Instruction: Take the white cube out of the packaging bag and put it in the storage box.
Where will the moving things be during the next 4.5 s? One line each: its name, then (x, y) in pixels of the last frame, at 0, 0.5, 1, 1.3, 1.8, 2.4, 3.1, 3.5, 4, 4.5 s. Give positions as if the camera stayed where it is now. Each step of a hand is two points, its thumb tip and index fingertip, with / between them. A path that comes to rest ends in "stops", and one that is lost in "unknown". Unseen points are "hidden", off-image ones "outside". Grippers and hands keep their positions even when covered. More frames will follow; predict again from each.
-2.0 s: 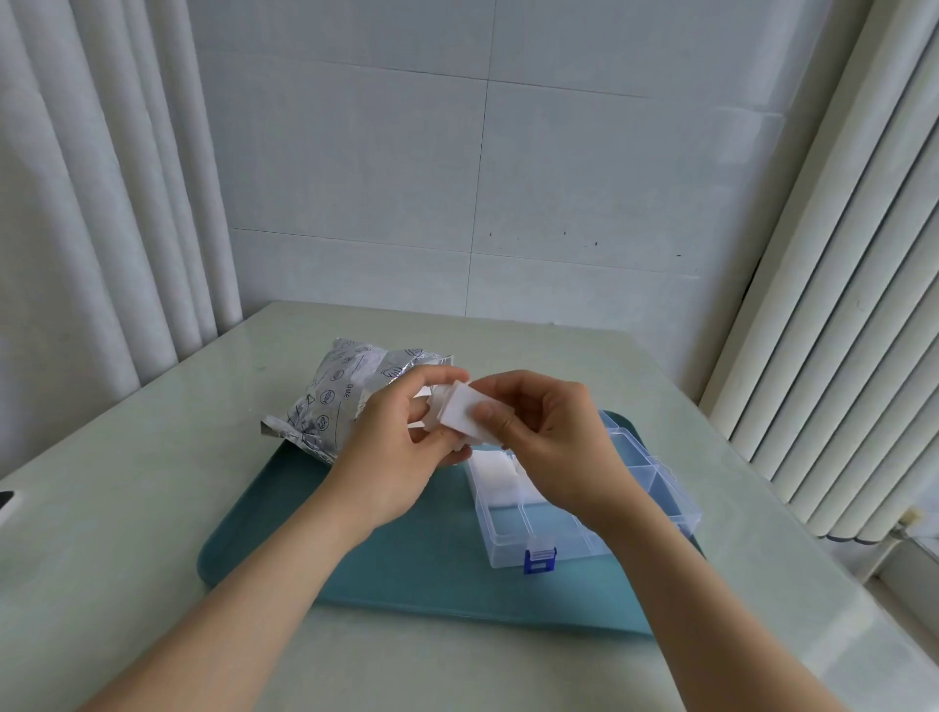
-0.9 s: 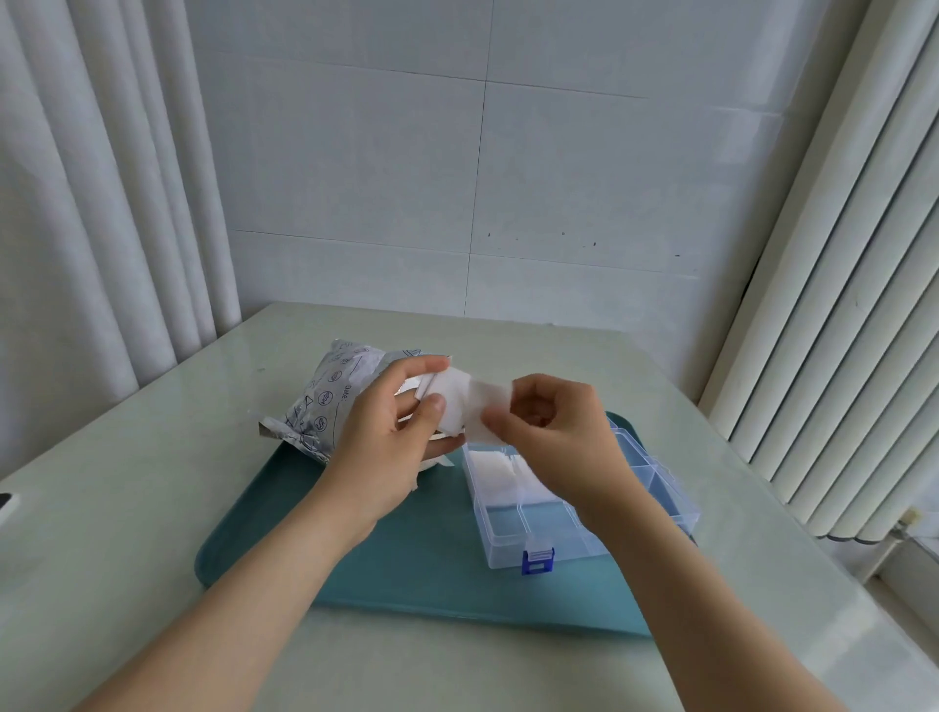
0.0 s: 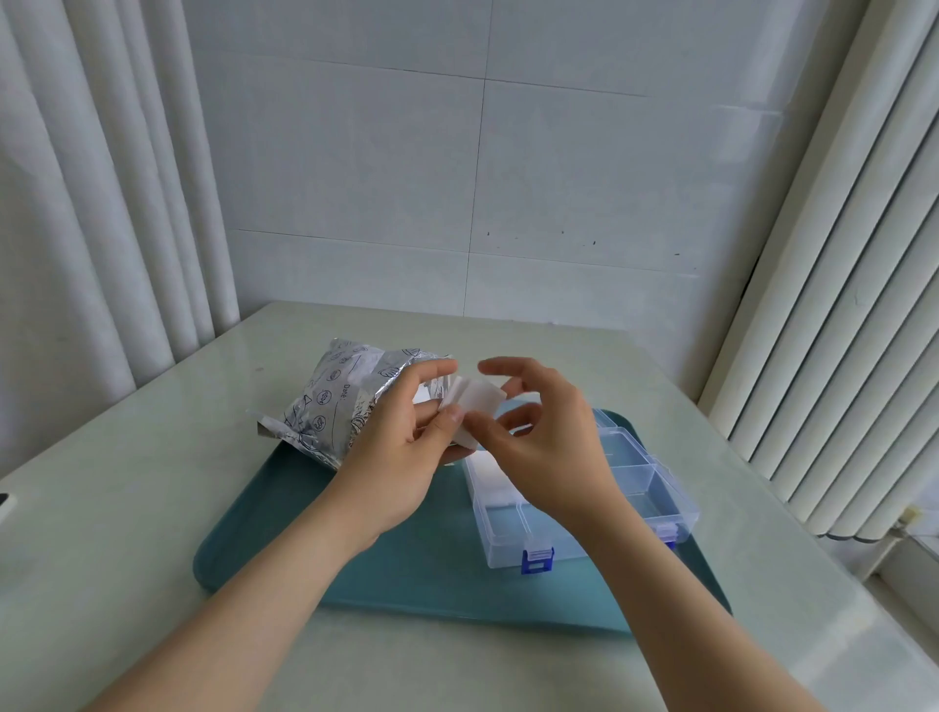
stack of white square pads: (472, 407) (463, 404) (479, 398) (474, 394) (532, 405) (526, 471) hidden hidden hidden hidden
left hand: (452, 405)/(460, 371) (425, 390)/(451, 397) (438, 394)/(467, 387) (453, 406)/(471, 396) (483, 442)/(489, 408) (464, 485)/(491, 486) (465, 453)/(473, 462) (440, 446)/(427, 415) (392, 473)/(397, 448) (417, 411)/(415, 410)
right hand: (468, 413)/(483, 370) (482, 414)/(486, 403) (489, 401)/(489, 373) (476, 397)/(477, 375) (545, 393)/(536, 387) (546, 452)/(536, 446) (542, 451)/(550, 464) (518, 442)/(506, 456) (513, 439)/(497, 456) (515, 442)/(498, 457)

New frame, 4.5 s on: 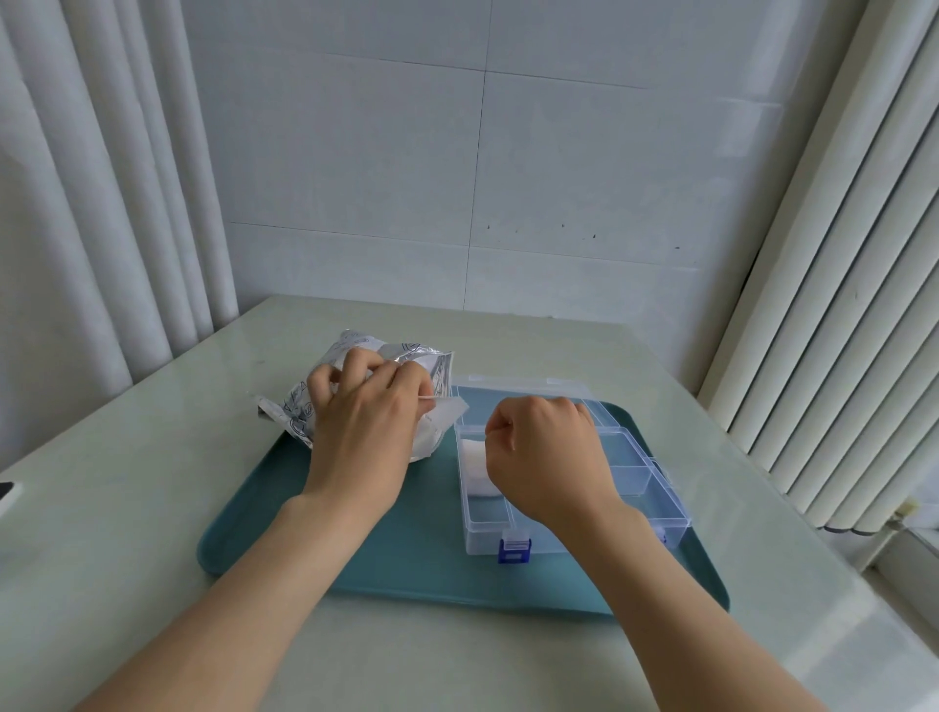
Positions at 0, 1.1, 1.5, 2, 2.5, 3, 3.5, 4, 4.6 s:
bunch of white square pads: (437, 417) (443, 388) (460, 394) (465, 402) (468, 401) (461, 393) (437, 399) (452, 400) (460, 384)
left hand: (417, 403)/(415, 402) (423, 366)/(420, 363) (438, 384)/(425, 372) (459, 391)/(454, 376) (464, 393)/(459, 374) (440, 381)/(430, 359) (415, 364)/(393, 368) (402, 363)/(409, 358) (414, 370)/(430, 363)
right hand: (515, 434)/(498, 448) (474, 406)/(471, 394) (498, 380)/(499, 354) (495, 376)/(497, 380) (500, 379)/(500, 351) (502, 383)/(493, 377) (456, 422)/(439, 431) (477, 414)/(483, 425) (480, 395)/(489, 401)

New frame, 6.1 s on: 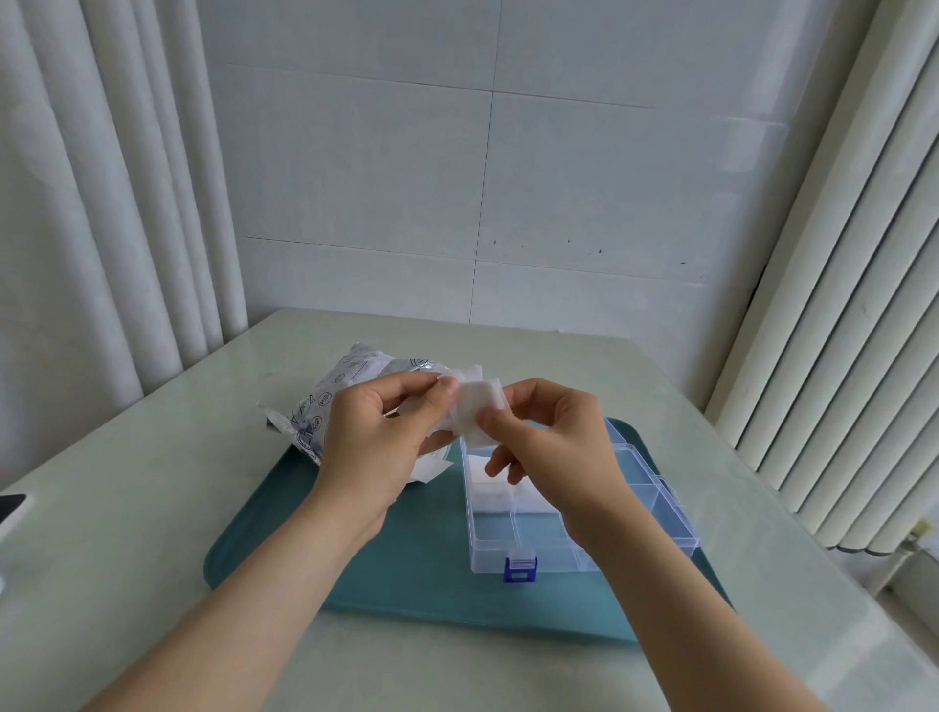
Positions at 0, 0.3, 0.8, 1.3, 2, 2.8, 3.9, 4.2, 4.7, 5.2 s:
bunch of white square pads: (471, 407) (469, 402) (472, 405) (470, 418) (548, 431) (497, 449) (481, 417) (479, 410) (471, 416) (477, 426)
left hand: (446, 383)/(451, 382) (442, 385)/(443, 380) (460, 389)/(456, 384) (464, 397)/(466, 393) (447, 423)/(476, 410) (486, 465)/(523, 439) (464, 418)/(461, 399) (452, 413)/(460, 387) (443, 413)/(462, 379) (462, 427)/(474, 388)
right hand: (489, 417)/(491, 418) (489, 407)/(489, 402) (482, 408)/(498, 376) (470, 454)/(473, 407) (566, 424)/(538, 402) (588, 465)/(593, 475) (511, 408)/(509, 412) (507, 411)/(505, 412) (494, 427)/(492, 417) (482, 422)/(490, 402)

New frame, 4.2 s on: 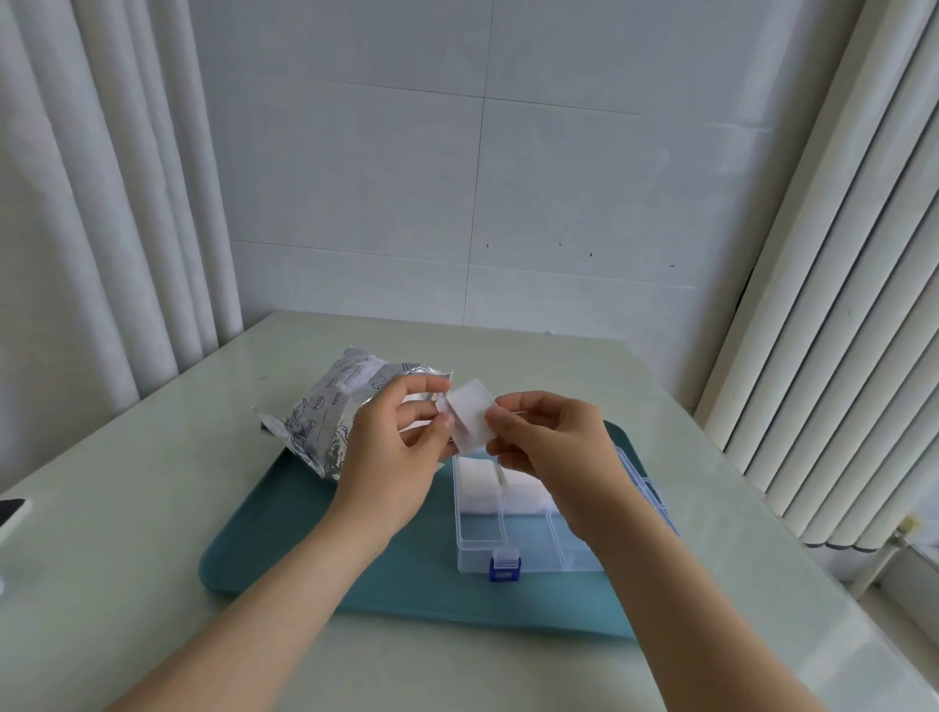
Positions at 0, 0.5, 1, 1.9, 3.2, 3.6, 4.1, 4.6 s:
bunch of white square pads: (468, 414) (461, 420) (467, 429) (562, 493) hidden (558, 494) stops
bunch of white square pads: hidden hidden hidden hidden hidden hidden (394, 401) (416, 404)
left hand: (442, 416)/(449, 391) (433, 417)/(452, 384) (452, 430)/(463, 392) (484, 510)/(518, 486) (406, 451)/(395, 473) (378, 414)/(377, 414) (355, 404)/(367, 414) (380, 402)/(383, 406)
right hand: (496, 414)/(493, 416) (483, 430)/(481, 421) (471, 426)/(479, 406) (585, 480)/(577, 482) (506, 451)/(489, 456) (449, 438)/(435, 424) (387, 411)/(404, 385) (424, 418)/(426, 436)

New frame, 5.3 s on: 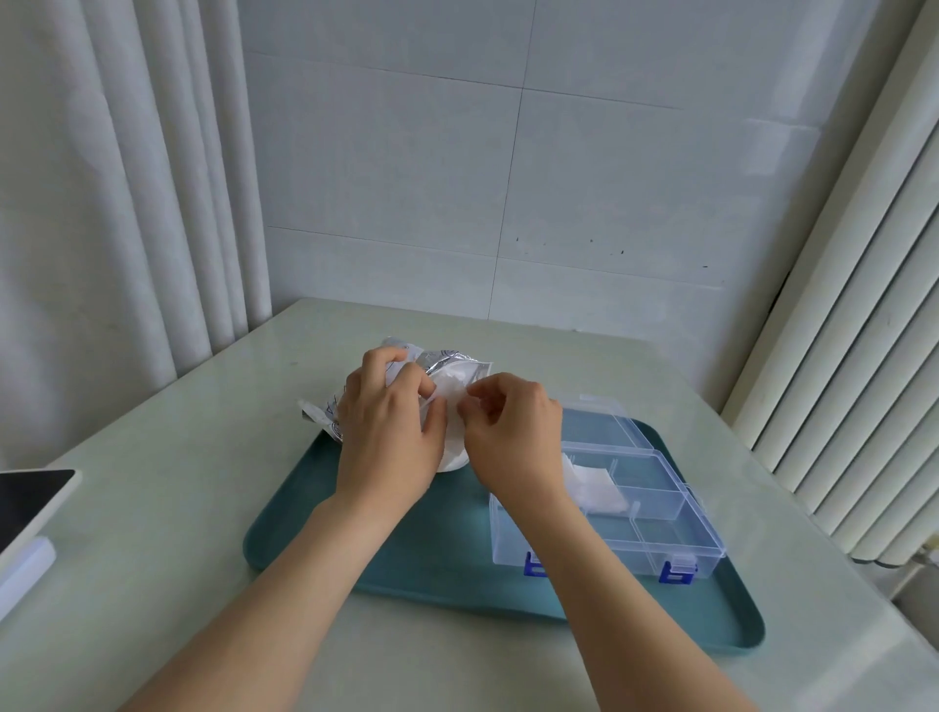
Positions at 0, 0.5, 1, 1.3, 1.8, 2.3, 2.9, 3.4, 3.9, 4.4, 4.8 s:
bunch of white square pads: (453, 399) (472, 395) (495, 371) (517, 374) (530, 423) (519, 415) (521, 411) (507, 415) stops
left hand: (436, 403)/(426, 406) (437, 403)/(431, 400) (432, 369)/(434, 377) (468, 369)/(472, 386) (494, 422)/(527, 422) (476, 389)/(508, 401) (496, 401)/(522, 404) (502, 411)/(522, 409) (499, 408)/(517, 399) (497, 408)/(517, 403) (487, 406)/(507, 399)
right hand: (474, 400)/(467, 405) (477, 403)/(475, 378) (529, 380)/(515, 357) (553, 373)/(532, 352) (557, 427)/(530, 395) (539, 418)/(540, 360) (519, 419)/(518, 384) (525, 426)/(524, 421) (529, 419)/(526, 407) (526, 427)/(536, 406) (533, 423)/(531, 401)

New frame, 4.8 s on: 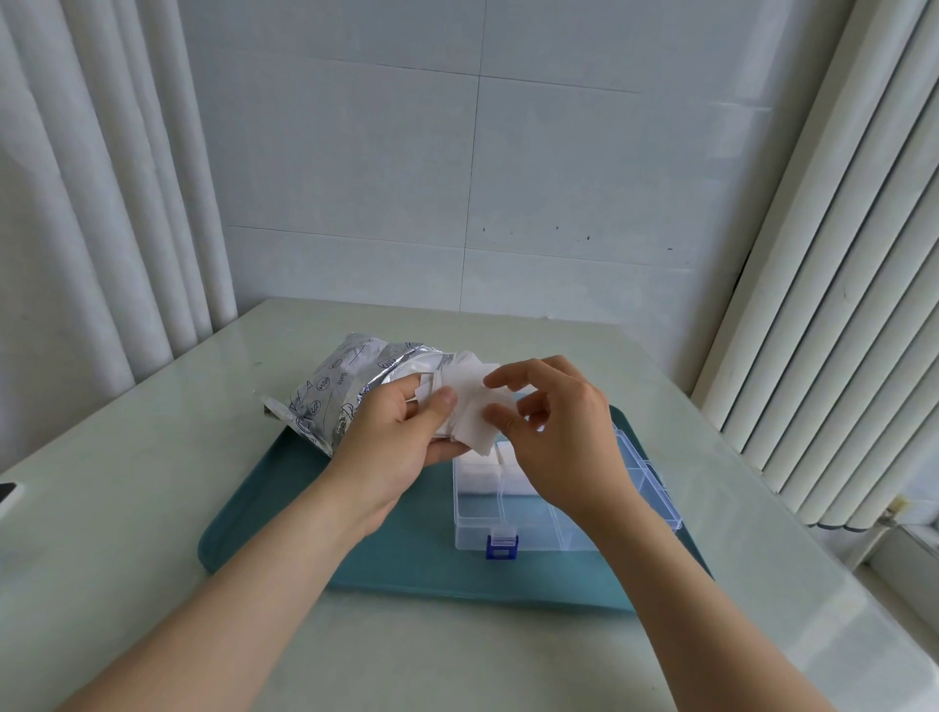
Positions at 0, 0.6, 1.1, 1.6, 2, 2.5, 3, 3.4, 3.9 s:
left hand: (445, 394)/(466, 387) (446, 398)/(467, 397) (448, 402)/(469, 393) (467, 407)/(488, 405) (459, 420)/(490, 411) (447, 410)/(464, 397) (447, 382)/(468, 387) (455, 391)/(475, 384) (454, 385)/(477, 388)
right hand: (491, 409)/(487, 387) (487, 422)/(471, 404) (489, 411)/(484, 398) (509, 398)/(493, 389) (497, 410)/(486, 390) (523, 399)/(510, 397) (493, 409)/(493, 408) (495, 398)/(482, 383) (494, 389)/(476, 383)

